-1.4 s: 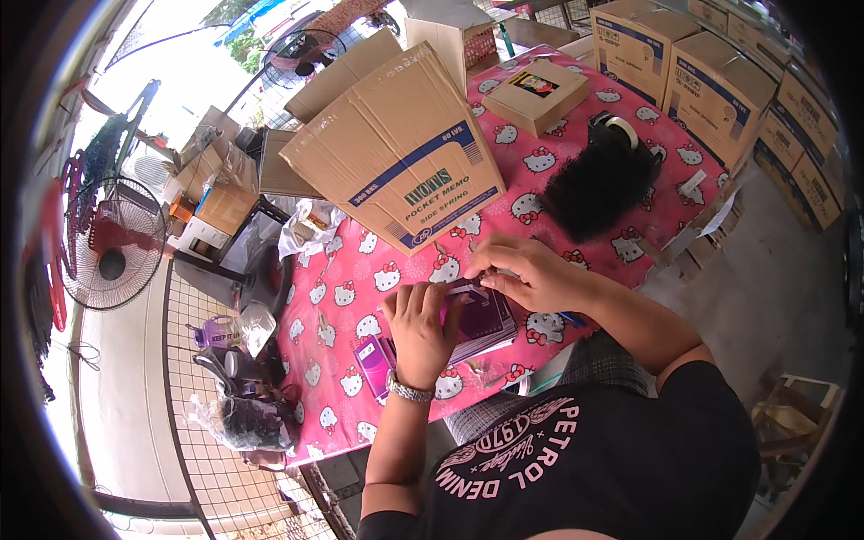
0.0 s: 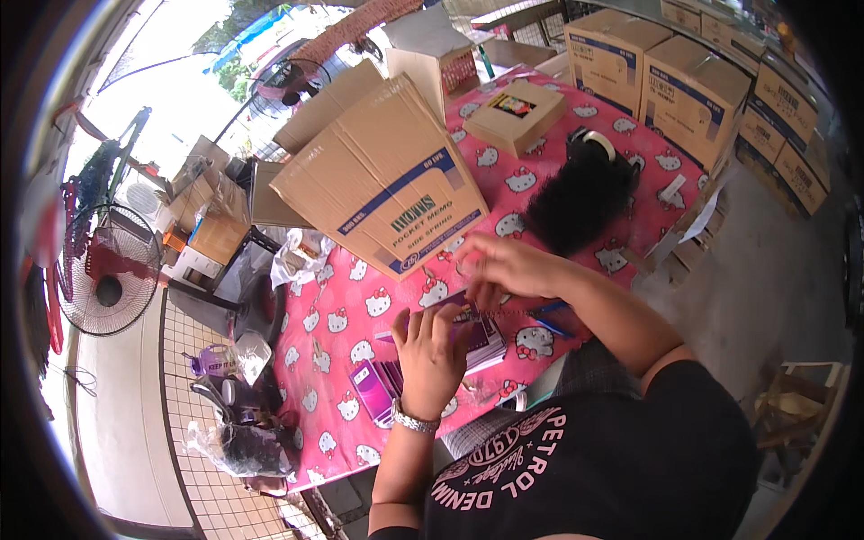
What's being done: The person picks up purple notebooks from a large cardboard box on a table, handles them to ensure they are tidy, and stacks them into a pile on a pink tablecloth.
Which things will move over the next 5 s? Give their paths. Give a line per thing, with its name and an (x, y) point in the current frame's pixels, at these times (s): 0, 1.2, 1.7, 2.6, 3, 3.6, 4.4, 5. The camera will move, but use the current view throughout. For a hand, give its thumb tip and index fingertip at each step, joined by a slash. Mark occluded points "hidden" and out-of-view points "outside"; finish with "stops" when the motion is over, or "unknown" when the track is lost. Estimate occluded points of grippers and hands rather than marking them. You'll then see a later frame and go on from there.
purple spiral notebook: (439, 313) (428, 337) (426, 331) (415, 309) (402, 322) (410, 314) (366, 385) (366, 385)
dark green rubber pad: (483, 292) (428, 294) (421, 295) (498, 272) (489, 278) stops
blue-handled pliers: (548, 317) (548, 317) (548, 317) (548, 317) (533, 313) (368, 372) (530, 316) (540, 322)
left hand: (461, 324)/(452, 310) (416, 333)/(402, 320) (418, 330)/(402, 316) (399, 316)/(394, 318) (401, 317)/(395, 316) (396, 323)/(395, 324) (343, 368)/(341, 364) (457, 361)/(464, 341)
right hand: (470, 272)/(467, 265) (447, 285)/(433, 287) (433, 294)/(426, 290) (497, 298)/(496, 276) (555, 312)/(555, 283) (432, 358)/(414, 321) (527, 315)/(521, 293) (519, 226)/(516, 223)

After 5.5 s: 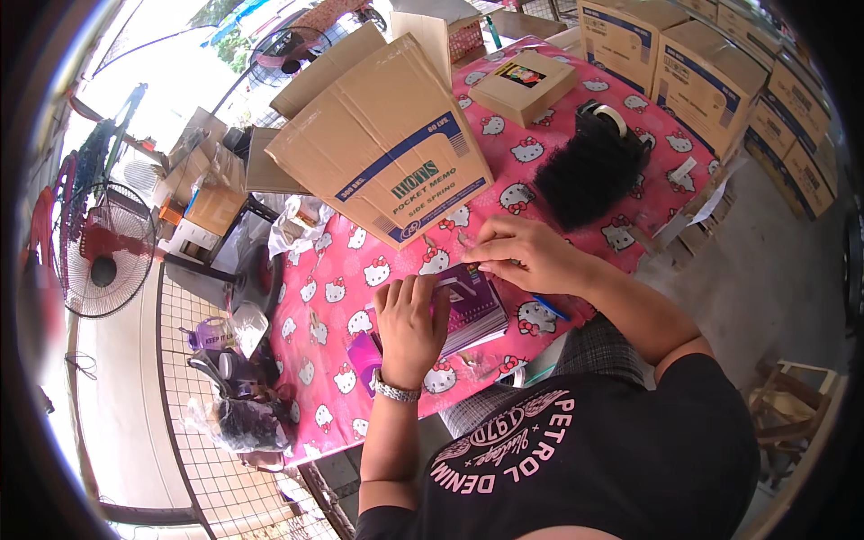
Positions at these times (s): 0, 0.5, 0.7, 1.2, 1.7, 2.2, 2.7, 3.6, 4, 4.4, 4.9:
purple spiral notebook: (445, 283) (458, 291) (441, 301) (442, 296) (444, 292) (448, 289) (443, 284) (446, 264) (432, 256) (343, 321) (370, 355)
dark green rubber pad: (495, 249) (495, 249) (495, 249) (464, 264) (449, 251) (422, 260) (433, 241) (515, 239) stops
blue-handled pliers: (548, 304) (548, 304) (548, 304) (548, 304) (548, 304) (548, 304) (548, 304) (443, 314) (431, 315) (484, 283) (548, 305)
left hand: (441, 291)/(433, 280) (462, 301)/(452, 282) (457, 302)/(447, 288) (443, 298)/(422, 286) (421, 301)/(405, 287) (420, 293)/(408, 280) (415, 287)/(401, 274) (409, 291)/(404, 281) (406, 302)/(397, 291) (340, 348)/(332, 344) (383, 347)/(371, 341)
right hand: (486, 265)/(465, 255) (479, 301)/(463, 272) (469, 231)/(465, 219) (472, 259)/(450, 257) (464, 272)/(432, 261) (438, 270)/(424, 266) (444, 251)/(434, 241) (454, 325)/(437, 280) (443, 330)/(423, 296) (489, 303)/(480, 269) (528, 211)/(531, 207)

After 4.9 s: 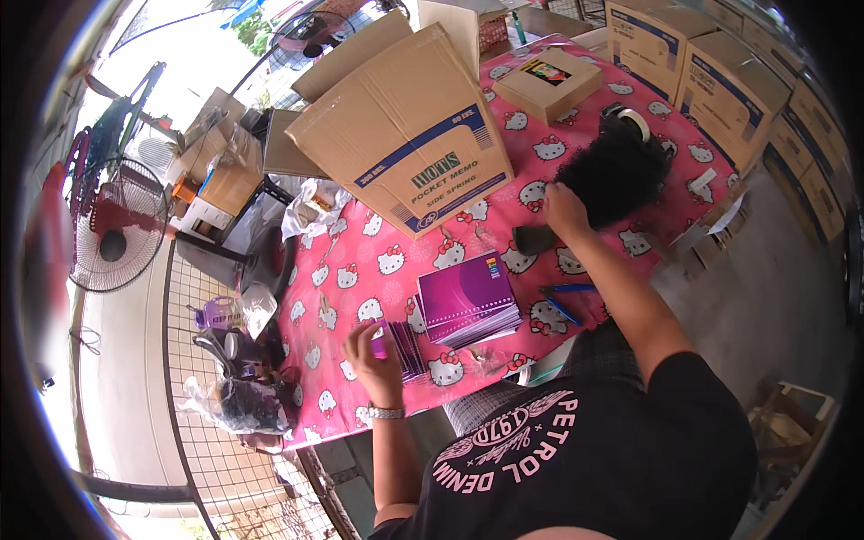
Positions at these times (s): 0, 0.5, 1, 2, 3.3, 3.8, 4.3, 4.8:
dark green rubber pad: (532, 239) (532, 239) (532, 239) (532, 239) (469, 253) (441, 243) (431, 265) (438, 206)
left hand: (392, 339)/(380, 332) (469, 327)/(480, 311) (448, 296)/(440, 282) (464, 292)/(453, 271) (433, 299)/(419, 285) (423, 297)/(415, 287) stops
right hand: (544, 210)/(547, 206) (550, 188)/(546, 182) (489, 264)/(473, 257) (477, 286)/(465, 264) (492, 250)/(477, 240) (463, 251)/(447, 244) (450, 256)/(435, 249) (458, 217)/(454, 206)

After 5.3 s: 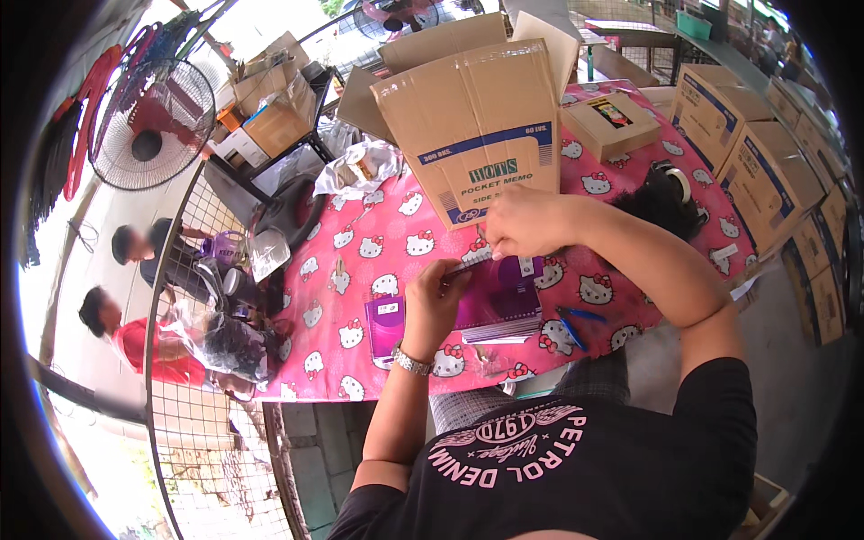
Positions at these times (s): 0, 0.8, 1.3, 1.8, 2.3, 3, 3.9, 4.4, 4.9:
purple spiral notebook: (491, 275) (491, 276) (492, 267) (494, 264) (496, 257) (396, 267) (412, 317) stops
purple spiral notebook: hidden hidden hidden hidden hidden (493, 298) (492, 290) (501, 282) (505, 286)
blue-handled pliers: (575, 321) (575, 321) (577, 321) (516, 300) (484, 297) (559, 266) (614, 313) stops
left hand: (466, 275)/(458, 265) (463, 275)/(449, 259) (465, 270)/(454, 262) (456, 265)/(451, 262) (456, 281)/(453, 272) (357, 285)/(359, 272) (494, 324)/(506, 309) (514, 284)/(496, 277) (513, 291)/(504, 275)
right hand: (501, 262)/(499, 246) (475, 279)/(475, 257) (562, 332)/(569, 308) (514, 316)/(517, 275) (482, 313)/(486, 277) (546, 279)/(551, 251) (605, 224)/(602, 214) (540, 277)/(533, 265) (540, 296)/(534, 281)

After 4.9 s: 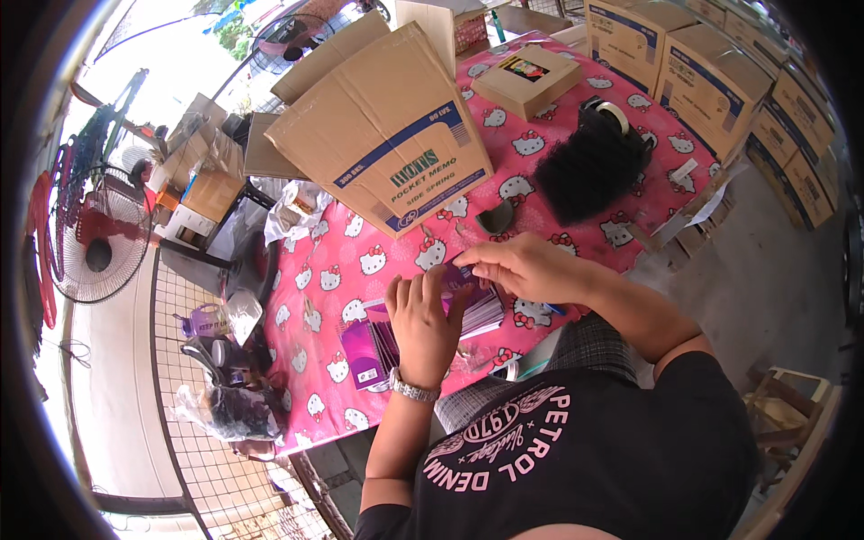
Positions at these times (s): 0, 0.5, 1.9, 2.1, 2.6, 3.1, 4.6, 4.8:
purple spiral notebook: (448, 286) (429, 295) (440, 288) (438, 285) (431, 267) (426, 268) (360, 351) (360, 351)
dark green rubber pad: (497, 217) (481, 238) (425, 258) (414, 260) (510, 232) (515, 226) stops
blue-handled pliers: (555, 308) (555, 308) (555, 308) (555, 308) (555, 308) (502, 276) (556, 285) (556, 285)
left hand: (459, 288)/(443, 275) (441, 299)/(437, 288) (415, 288)/(401, 275) (413, 287)/(398, 273) (397, 280)/(393, 275) (392, 283)/(386, 277) (353, 367)/(339, 364) (435, 322)/(424, 309)
right hand: (485, 285)/(473, 273) (461, 220)/(455, 208) (449, 266)/(431, 260) (438, 265)/(416, 264) (512, 259)/(507, 229) (515, 284)/(512, 247) (528, 215)/(532, 209) (530, 202)/(532, 199)

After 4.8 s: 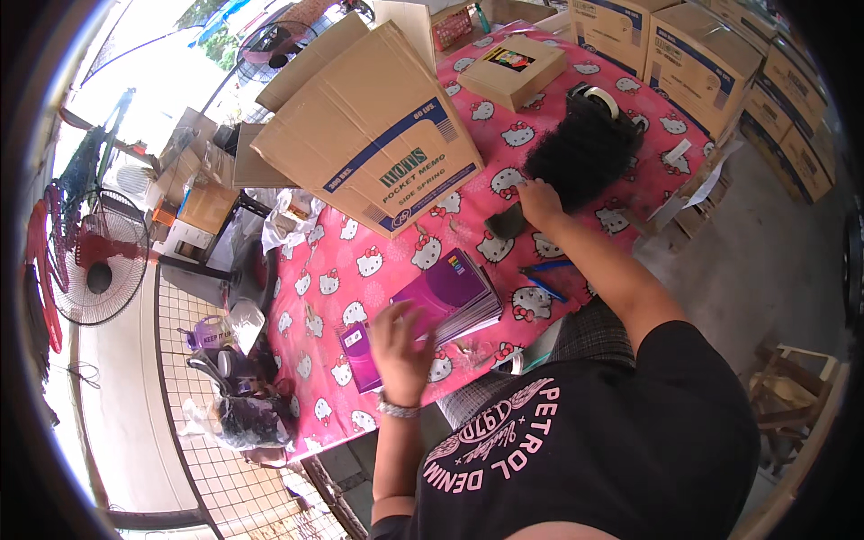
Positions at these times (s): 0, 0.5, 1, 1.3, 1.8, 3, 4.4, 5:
left hand: (432, 322)/(419, 310) (419, 307)/(422, 289) (429, 284)/(427, 274) (451, 289)/(444, 269) (453, 291)/(448, 278) (446, 281)/(418, 274) stops
right hand: (522, 194)/(524, 190) (485, 229)/(468, 221) (476, 268)/(453, 264) (469, 275)/(455, 254) (475, 211)/(479, 189) (501, 238)/(508, 209) (462, 279)/(451, 268) (454, 282)/(447, 272)

